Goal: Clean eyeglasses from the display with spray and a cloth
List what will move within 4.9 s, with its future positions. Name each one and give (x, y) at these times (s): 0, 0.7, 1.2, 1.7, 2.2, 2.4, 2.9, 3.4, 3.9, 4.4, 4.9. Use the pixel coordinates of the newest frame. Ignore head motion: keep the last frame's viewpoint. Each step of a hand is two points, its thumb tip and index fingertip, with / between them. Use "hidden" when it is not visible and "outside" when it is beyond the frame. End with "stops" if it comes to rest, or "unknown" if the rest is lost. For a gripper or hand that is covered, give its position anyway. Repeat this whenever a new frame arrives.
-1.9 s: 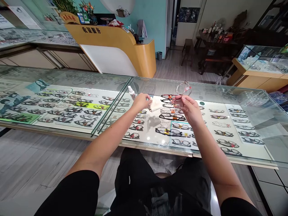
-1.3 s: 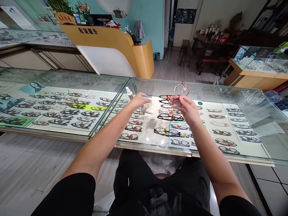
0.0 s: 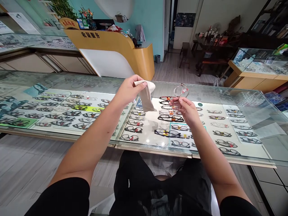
beige cleaning cloth: (147, 95) (155, 106) (162, 104) (165, 102) (166, 102) (165, 104) (163, 106) (161, 106) (160, 107) stops
round thin-rimmed eyeglasses: (179, 98) (169, 102) (170, 103) (170, 104) (168, 104) (169, 104) (167, 106) (165, 107) stops
left hand: (146, 84)/(143, 86) (157, 94)/(152, 96) (163, 95)/(164, 99) (171, 99)/(164, 97) (172, 100)/(169, 103) (173, 102)/(170, 102) (165, 96)/(169, 101) (164, 96)/(166, 104) (164, 96)/(166, 104) (165, 97)/(165, 104) (167, 99)/(165, 105)
right hand: (179, 99)/(175, 101) (171, 105)/(166, 108) (169, 106)/(166, 109) (170, 106)/(165, 110) (170, 107)/(164, 110) (170, 106)/(164, 110) (168, 107)/(163, 111) (166, 108)/(162, 113) stops

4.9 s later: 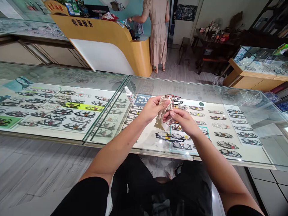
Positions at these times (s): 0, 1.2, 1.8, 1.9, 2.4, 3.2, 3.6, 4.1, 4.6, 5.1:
beige cleaning cloth: (163, 112) (161, 120) (163, 116) (161, 116) (167, 118) (170, 117) (167, 118) (164, 118) (165, 116) (160, 109)
round thin-rimmed eyeglasses: (169, 111) (171, 115) (172, 97) (173, 98) (174, 103) (174, 104) (174, 103) (172, 103) (176, 100) (195, 94)
left hand: (173, 101)/(168, 107) (170, 112)/(166, 118) (171, 104)/(171, 110) (173, 106)/(171, 110) (177, 109)/(177, 110) (179, 112)/(172, 114) (177, 114)/(177, 110) (174, 108)/(172, 109) (171, 102)/(169, 108) (159, 90)/(159, 96)
right hand: (170, 111)/(165, 117) (185, 119)/(178, 119) (182, 103)/(179, 100) (177, 102)/(175, 102) (176, 105)/(173, 106) (176, 105)/(173, 106) (176, 105)/(173, 106) (176, 107)/(172, 106) (180, 104)/(175, 102) (193, 98)/(192, 98)

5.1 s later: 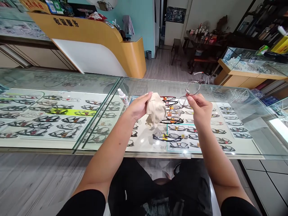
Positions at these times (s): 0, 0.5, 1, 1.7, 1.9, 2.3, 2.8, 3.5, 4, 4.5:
beige cleaning cloth: (156, 110) (163, 105) (168, 103) (170, 107) (167, 103) (165, 108) (165, 105) (170, 110) (158, 111) (158, 111)
round thin-rimmed eyeglasses: (189, 94) (179, 99) (177, 100) (179, 99) (179, 99) (180, 99) (176, 100) (188, 94) (178, 99) (179, 101)
left hand: (153, 91)/(154, 97) (160, 96)/(163, 98) (169, 113)/(171, 97) (169, 111)/(171, 102) (165, 117)/(171, 98) (166, 111)/(168, 99) (166, 114)/(168, 96) (165, 124)/(165, 122) (160, 110)/(153, 108) (168, 105)/(163, 104)
right hand: (187, 98)/(186, 97) (180, 103)/(180, 104) (178, 103)/(177, 105) (181, 100)/(178, 102) (181, 100)/(179, 103) (182, 100)/(180, 102) (179, 102)/(177, 104) (191, 95)/(188, 97) (181, 100)/(179, 102) (182, 101)/(180, 103)

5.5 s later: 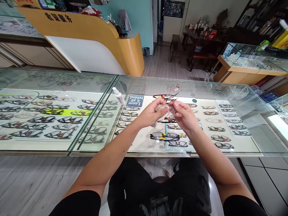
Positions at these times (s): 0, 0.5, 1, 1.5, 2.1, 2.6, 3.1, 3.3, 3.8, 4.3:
beige cleaning cloth: (160, 112) (164, 116) (163, 117) (165, 118) (166, 120) (164, 120) (167, 122) (166, 122) (164, 121) (165, 119)
left hand: (171, 109)/(164, 108) (171, 114)/(153, 114) (171, 112)/(160, 120) (173, 109)/(169, 114) (171, 108)/(170, 114) (174, 118)/(173, 112) (171, 110)/(170, 118) (173, 115)/(171, 117) (173, 111)/(168, 117) (170, 106)/(169, 115)
right hand: (174, 103)/(172, 104) (174, 103)/(173, 104) (175, 103)/(174, 104) (175, 103)/(174, 104) (172, 104)/(170, 106) (170, 107)/(170, 110) (173, 104)/(173, 107) stops

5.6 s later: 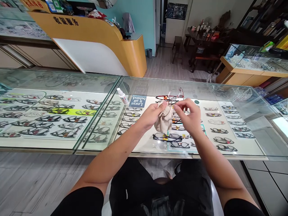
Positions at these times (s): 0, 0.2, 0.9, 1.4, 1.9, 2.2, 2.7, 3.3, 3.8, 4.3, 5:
beige cleaning cloth: (164, 120) (162, 122) (162, 116) (150, 104) (157, 110) (156, 114) (153, 116) (153, 116) (150, 117) (145, 105) (137, 98)
round thin-rimmed eyeglasses: (172, 104) (172, 103) (191, 98) (173, 102) (167, 110) (166, 114) (166, 113) (164, 110) (163, 111) (176, 98) (180, 96)
left hand: (169, 101)/(167, 114) (169, 103)/(168, 115) (159, 94)/(163, 102) (154, 91)/(156, 98) (166, 102)/(168, 102) (168, 108)/(163, 106) (164, 104)/(163, 107) (164, 99)/(162, 102) (164, 96)/(160, 106) (140, 83)/(139, 86) (136, 88)/(128, 80)
right hand: (175, 106)/(173, 107) (175, 107)/(170, 105) (197, 95)/(192, 93) (174, 99)/(174, 102) (167, 108)/(168, 111) (164, 113)/(167, 116) (166, 110)/(169, 113) (165, 109)/(166, 112) (163, 111)/(166, 114) (178, 98)/(178, 101) (183, 97)/(182, 100)

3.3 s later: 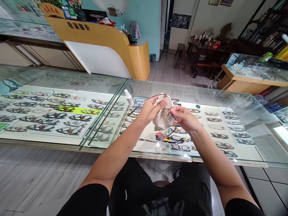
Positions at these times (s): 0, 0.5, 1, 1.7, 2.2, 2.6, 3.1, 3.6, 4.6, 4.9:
beige cleaning cloth: (163, 114) (161, 115) (154, 105) (145, 99) (153, 99) (143, 120) stops
round thin-rimmed eyeglasses: (169, 111) (168, 112) (181, 101) (184, 99) (188, 97) (193, 94) (183, 99) (175, 93) hidden hidden
left hand: (170, 101)/(167, 104) (170, 99)/(164, 108) (147, 86)/(146, 88) (142, 90)/(135, 82) (154, 98)/(152, 92) (151, 93)/(149, 89) (175, 112)/(177, 111) (160, 95)/(161, 96) unknown
right hand: (170, 111)/(170, 114) (168, 112)/(170, 115) (182, 101)/(181, 104) (187, 100)/(186, 103) (189, 98)/(189, 101) (194, 93)/(193, 97) (184, 96)/(183, 100) (182, 103)/(179, 97) unknown

